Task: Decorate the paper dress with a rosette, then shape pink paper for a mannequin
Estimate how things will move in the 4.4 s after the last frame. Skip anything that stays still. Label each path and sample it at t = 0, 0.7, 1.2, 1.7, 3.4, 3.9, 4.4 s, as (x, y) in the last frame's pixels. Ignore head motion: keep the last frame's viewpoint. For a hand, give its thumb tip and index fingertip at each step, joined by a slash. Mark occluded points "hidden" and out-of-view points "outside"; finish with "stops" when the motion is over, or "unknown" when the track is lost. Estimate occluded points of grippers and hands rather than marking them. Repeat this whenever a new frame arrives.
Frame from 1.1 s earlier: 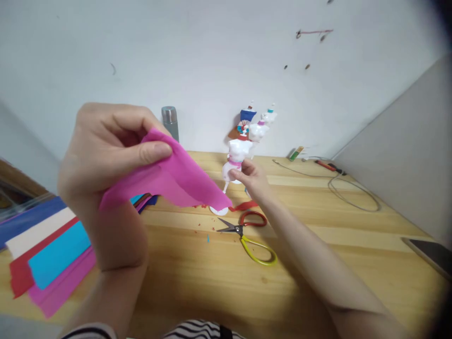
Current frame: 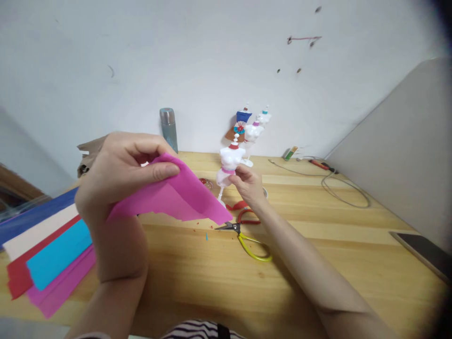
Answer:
pink paper sheet: (173, 194) (189, 178) (201, 175) (208, 167) (208, 172) stops
white mini mannequin with red collar and pink waistband: (229, 169) (234, 156) stops
left hand: (180, 167)/(176, 174) (205, 140)/(194, 146) (214, 131)/(209, 128) (215, 127)/(204, 129) unknown
right hand: (224, 174)/(223, 170) (218, 200)/(216, 196) (231, 191)/(240, 197) (231, 189)/(232, 196) (231, 178)/(236, 185) stops

